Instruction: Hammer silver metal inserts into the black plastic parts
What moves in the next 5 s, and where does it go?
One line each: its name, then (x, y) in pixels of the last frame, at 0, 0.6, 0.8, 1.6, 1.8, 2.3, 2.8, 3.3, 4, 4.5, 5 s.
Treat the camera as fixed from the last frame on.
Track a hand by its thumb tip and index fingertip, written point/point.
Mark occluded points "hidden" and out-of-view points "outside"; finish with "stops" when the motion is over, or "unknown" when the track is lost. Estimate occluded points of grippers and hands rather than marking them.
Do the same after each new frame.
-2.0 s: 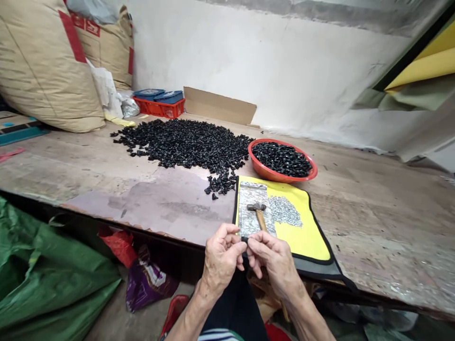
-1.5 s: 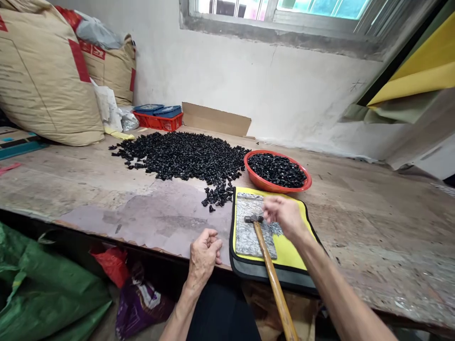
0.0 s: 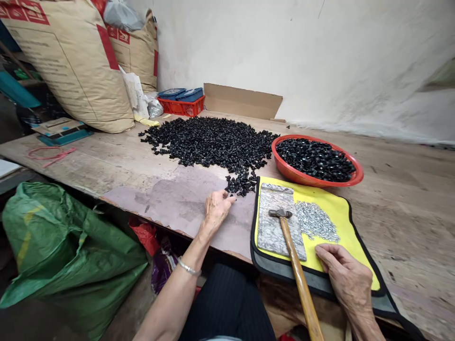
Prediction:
wooden-handled hammer: (295, 262) (295, 262) (295, 262) (295, 262) (295, 262) (295, 262) (296, 267) (304, 261) (308, 258) (325, 260) (285, 259)
black plastic part: (230, 194) (258, 231) (266, 249) (267, 254) (268, 256) (273, 256) (259, 230) stops
silver metal insert: hidden hidden (271, 251) (269, 253) (270, 255) (276, 256) (261, 231) stops
left hand: (233, 198)/(231, 198) (261, 234)/(256, 230) (269, 251)/(263, 245) (273, 257)/(268, 256) (273, 261)/(269, 260) (274, 258)/(270, 254) (260, 232)/(259, 229) stops
right hand: (317, 248)/(319, 250) (299, 252)/(297, 253) (279, 255)/(276, 258) (271, 253)/(273, 251) (271, 257)/(274, 256) (284, 256)/(286, 250) (287, 266)/(297, 267) (298, 271)/(300, 279) (310, 278)/(310, 264) (311, 281)/(317, 264) (296, 279)/(297, 266)

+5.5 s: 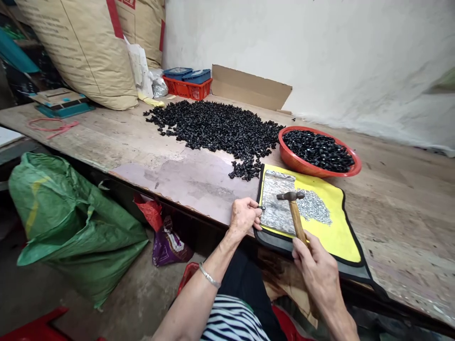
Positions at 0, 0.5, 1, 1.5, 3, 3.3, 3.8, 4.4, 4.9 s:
wooden-handled hammer: (299, 230) (293, 224) (293, 217) stops
black plastic part: (262, 207) (269, 220) (273, 225) (274, 222) hidden hidden hidden hidden hidden
black plastic part: hidden hidden hidden hidden hidden hidden (251, 194) (260, 210) (282, 229)
silver metal insert: (264, 207) (272, 221) (275, 225) hidden hidden hidden hidden hidden hidden
left hand: (263, 212)/(260, 209) (268, 224)/(264, 220) (273, 225)/(271, 225) (271, 224)/(272, 220) (245, 192)/(248, 195) (241, 197)/(244, 193) (255, 198)/(252, 200) (264, 213)/(255, 211) (283, 228)/(276, 227)
right hand: (292, 240)/(293, 230) (296, 233)/(291, 230) (277, 230)/(274, 228) (280, 217)/(282, 231) (306, 221)/(302, 219) (308, 222)/(306, 227) (313, 222)/(312, 227) (320, 227)/(318, 229) (290, 228)/(288, 229)

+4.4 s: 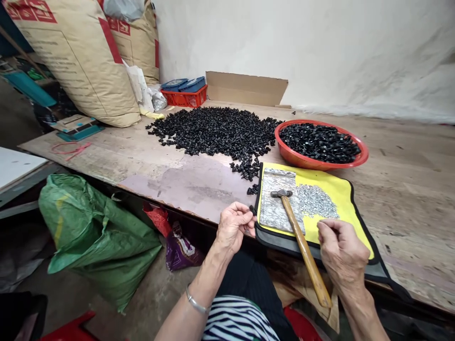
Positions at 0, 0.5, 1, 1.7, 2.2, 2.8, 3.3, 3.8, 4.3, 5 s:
wooden-handled hammer: (300, 238) (300, 238) (300, 238) (300, 238) (300, 238) (300, 238) (294, 229) (295, 229) (304, 241) (280, 217)
black plastic part: (252, 209) (274, 227) (270, 227) (265, 228) (265, 231) (266, 234) (261, 222) (260, 199) stops
silver metal insert: hidden hidden hidden (268, 228) (267, 232) (268, 234) (264, 223) (262, 200) (261, 199) hidden
left hand: (255, 212)/(248, 211) (274, 226)/(268, 226) (268, 225)/(266, 228) (269, 230)/(262, 226) (268, 232)/(263, 229) (269, 237)/(266, 235) (265, 224)/(259, 222) (262, 201)/(257, 199) (259, 202)/(257, 201) (258, 203)/(256, 201)
right hand: (318, 223)/(318, 224) (283, 226)/(281, 227) (278, 228)/(278, 230) (271, 228)/(270, 228) (269, 227)/(272, 228) (270, 235)/(272, 235) (286, 223)/(287, 224) (291, 230)/(298, 231) (290, 232)/(297, 236) (292, 226)/(293, 217)

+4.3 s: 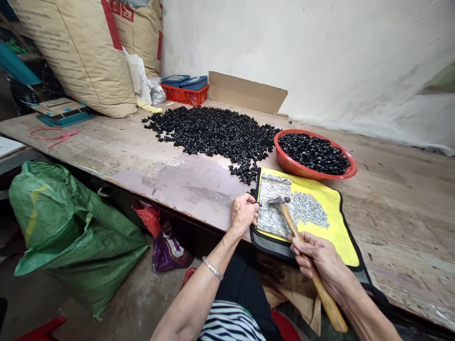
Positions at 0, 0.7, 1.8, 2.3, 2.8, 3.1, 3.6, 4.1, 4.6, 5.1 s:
wooden-handled hammer: (301, 248) (279, 224) (281, 224) (292, 242) (290, 218) stops
black plastic part: (259, 204) (257, 204) (258, 204) (255, 209) (262, 219) (270, 225) (274, 231) (272, 231) hidden hidden
silver metal insert: (261, 205) hidden hidden (258, 209) (265, 219) (272, 226) (277, 233) hidden hidden hidden
left hand: (258, 207)/(257, 205) (257, 208)/(256, 205) (257, 208)/(255, 200) (255, 210)/(248, 205) (263, 221)/(255, 213) (271, 225)/(263, 216) (272, 231)/(268, 221) (273, 233)/(268, 224) (260, 229)/(256, 222) (238, 198)/(240, 195)
right hand: (289, 239)/(295, 243) (291, 233)/(291, 224) (287, 235)/(286, 226) (284, 232)/(286, 220) (281, 232)/(276, 224) (272, 234)/(271, 224) (277, 238)/(276, 227) (276, 231)/(277, 244) (326, 164)/(324, 171) (309, 221)/(308, 215)

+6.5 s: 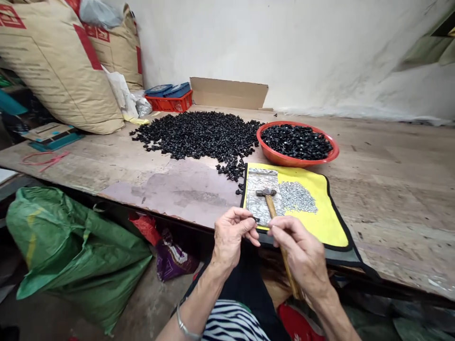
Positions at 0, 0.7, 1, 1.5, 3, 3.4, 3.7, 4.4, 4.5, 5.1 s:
wooden-handled hammer: (280, 237) (280, 237) (280, 237) (280, 237) (273, 222) (272, 219) (272, 218) (273, 219) (275, 220) (272, 207)
black plastic part: (256, 220) (256, 226) (258, 227) (256, 229) (246, 200) (246, 200) (247, 200) (246, 199) (245, 200) (249, 214)
silver metal insert: hidden (260, 227) (260, 227) (258, 229) hidden hidden (249, 201) (247, 200) (247, 200) (251, 215)
left hand: (256, 218)/(252, 215) (260, 228)/(253, 225) (260, 230)/(255, 228) (259, 233)/(257, 231) (246, 204)/(245, 202) (246, 205)/(244, 202) (246, 205)/(244, 202) (246, 204)/(243, 202) (246, 204)/(243, 202) (246, 216)/(243, 213)
right hand: (280, 225)/(277, 230) (263, 227)/(263, 232) (262, 229)/(266, 235) (258, 231)/(262, 230) (273, 230)/(275, 233) (274, 231)/(275, 230) (275, 228)/(276, 223) (270, 230)/(270, 223) (270, 226)/(271, 219) (260, 222)/(260, 218)

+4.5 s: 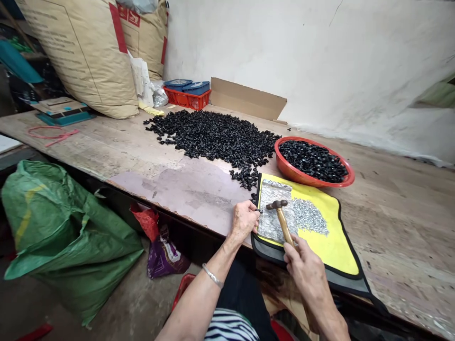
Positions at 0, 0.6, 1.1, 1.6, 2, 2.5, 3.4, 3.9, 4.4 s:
wooden-handled hammer: (287, 235) (283, 221) stops
black plastic part: (259, 210) (270, 228) (281, 234) (282, 225) (281, 222) (332, 152) hidden hidden hidden
black plastic part: hidden hidden hidden hidden hidden hidden hidden (262, 212) (272, 225)
silver metal insert: (262, 211) (273, 229) (283, 235) hidden hidden hidden hidden hidden hidden
left hand: (260, 215)/(258, 212) (269, 230)/(265, 226) (280, 236)/(277, 234) (272, 225)/(285, 232) (271, 226)/(283, 232) (257, 219)/(253, 214) (256, 194)/(251, 197) (263, 211)/(254, 207) (278, 227)/(270, 223)
right hand: (285, 241)/(284, 234) (283, 238)/(279, 233) (284, 240)/(280, 242) (283, 231)/(279, 227) (282, 229)/(280, 221) (328, 156)/(327, 162) (309, 217)/(306, 220) (315, 219)/(312, 220) (280, 228)/(280, 228)

